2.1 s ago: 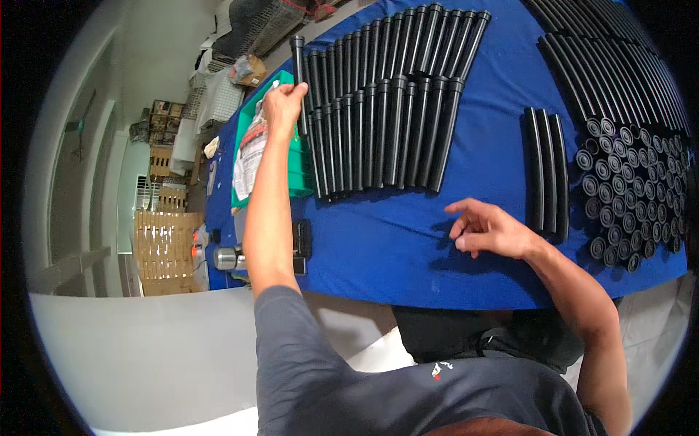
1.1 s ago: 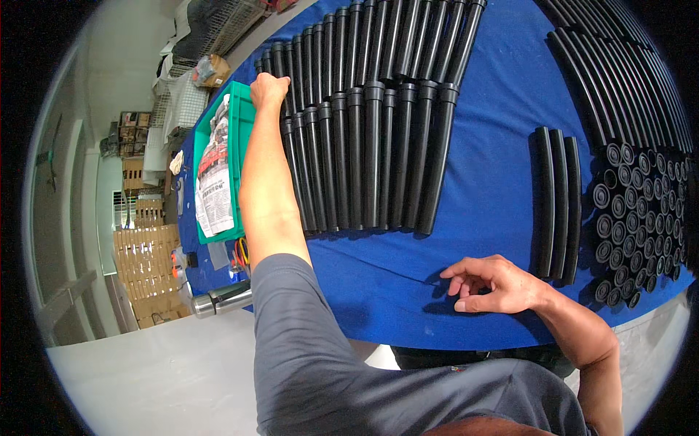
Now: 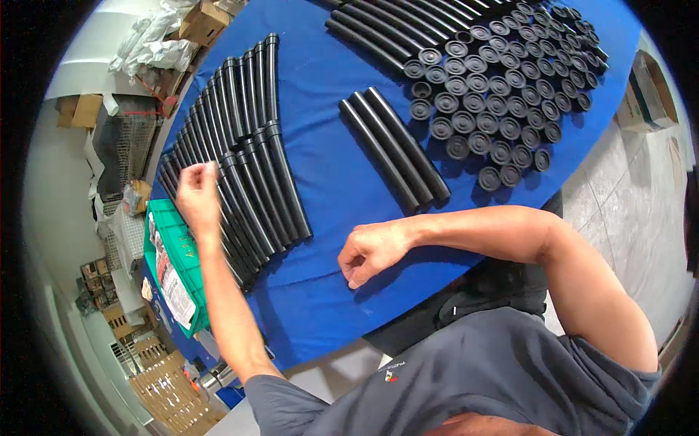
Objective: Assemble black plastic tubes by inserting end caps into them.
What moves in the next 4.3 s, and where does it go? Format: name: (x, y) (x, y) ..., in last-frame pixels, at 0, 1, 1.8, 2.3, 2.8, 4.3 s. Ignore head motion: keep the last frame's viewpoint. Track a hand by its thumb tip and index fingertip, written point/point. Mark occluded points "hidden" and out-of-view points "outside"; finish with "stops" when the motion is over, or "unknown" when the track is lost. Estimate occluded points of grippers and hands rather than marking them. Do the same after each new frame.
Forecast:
black plastic tube: (379, 155) (357, 160) (318, 280) (312, 289) (321, 290) (321, 291)
round black end cap: (489, 179) (489, 179) (372, 223) (336, 193) stops
left hand: (210, 163)/(208, 168) (358, 155)/(324, 138) (325, 279)/(313, 263) (320, 287)/(305, 273) (326, 299)/(313, 286) (332, 304)/(316, 291)
right hand: (353, 285)/(354, 278) (479, 194)/(489, 172) (379, 228)/(368, 209) (339, 238)/(314, 227) (349, 279)/(313, 266) (347, 294)/(316, 279)

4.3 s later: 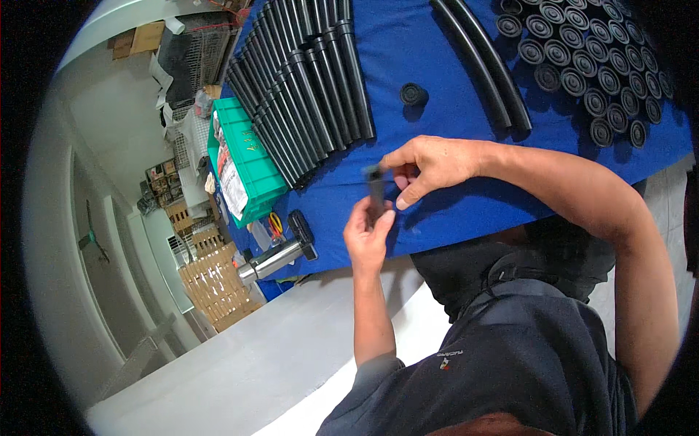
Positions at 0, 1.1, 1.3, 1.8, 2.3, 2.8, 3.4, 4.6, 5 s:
black plastic tube: (377, 194) (386, 205) (385, 205) (390, 205) (386, 209) (389, 206) (390, 207) (365, 206) (396, 215)
left hand: (387, 211)/(375, 194) (394, 210)/(378, 198) (393, 216)/(383, 201) (398, 216)/(381, 200) (392, 221)/(384, 202) (393, 221)/(386, 199) (396, 224)/(390, 204) (386, 211)/(371, 198) (404, 238)/(394, 219)
right hand: (402, 204)/(375, 181) (407, 203)/(378, 193) (406, 206)/(378, 195) (411, 208)/(382, 199) (410, 210)/(382, 200) (411, 207)/(380, 200) (411, 211)/(381, 202) (411, 200)/(396, 178) (414, 217)/(384, 205)

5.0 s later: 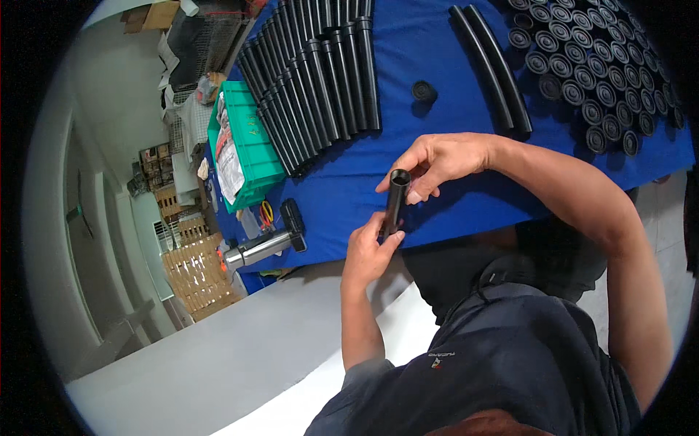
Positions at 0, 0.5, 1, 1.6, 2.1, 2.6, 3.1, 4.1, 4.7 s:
black plastic tube: (394, 207) (380, 208) (360, 186) (360, 176) (360, 178) (372, 170) (370, 183) stops
round black end cap: (424, 92) (424, 92) (420, 84) (412, 144) (408, 149) (424, 142) (409, 157) (417, 160) (421, 162)
left hand: (399, 232)/(391, 214) (402, 243)/(401, 220) (375, 182)/(364, 165) (381, 166)/(364, 158) (385, 163)/(369, 159) (370, 175)/(362, 161) (350, 199)/(347, 187) (361, 197)/(353, 185) (364, 192)/(359, 180)
right hand: (415, 206)/(385, 194) (405, 194)/(389, 187) (437, 105)/(414, 85) (418, 154)/(406, 137) (415, 157)/(401, 139) (413, 162)/(407, 143) (409, 174)/(400, 157) (411, 176)/(404, 157) (417, 177)/(410, 160)

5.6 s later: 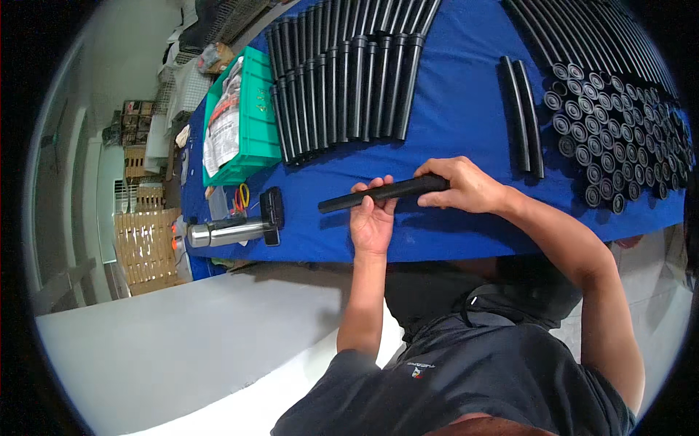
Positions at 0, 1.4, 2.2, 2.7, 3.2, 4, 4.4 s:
round black end cap: (436, 182) (418, 187) (420, 191) (420, 191) (420, 190) stops
left hand: (367, 199)/(363, 186) (354, 198)/(360, 182) stops
right hand: (426, 195)/(422, 177) (417, 200)/(413, 183) (413, 203)/(411, 185) (416, 204)/(413, 186) stops

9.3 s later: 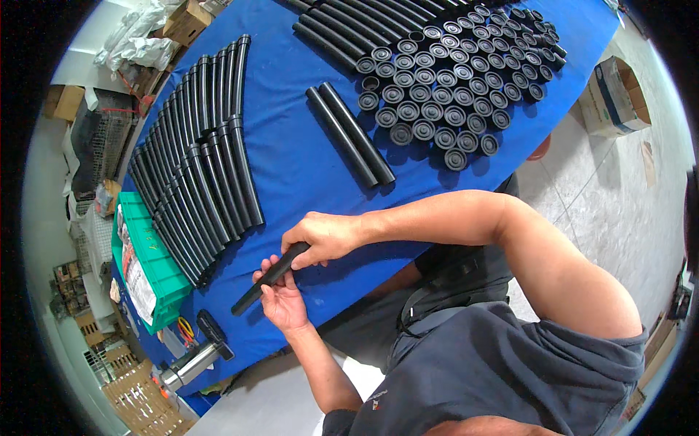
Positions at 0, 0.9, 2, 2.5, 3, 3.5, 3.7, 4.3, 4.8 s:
round black end cap: (300, 247) (311, 246) (313, 235) stops
left hand: (261, 288)/(256, 271) (268, 284)/(263, 267) (267, 274)/(265, 263) stops
right hand: (306, 268)/(291, 258) (311, 265)/(293, 254) (312, 255)/(296, 243) (311, 258)/(294, 244) (308, 254)/(290, 241) (313, 254)/(294, 243) (311, 257)/(290, 245) (312, 257)/(289, 244) (309, 256)/(293, 240)

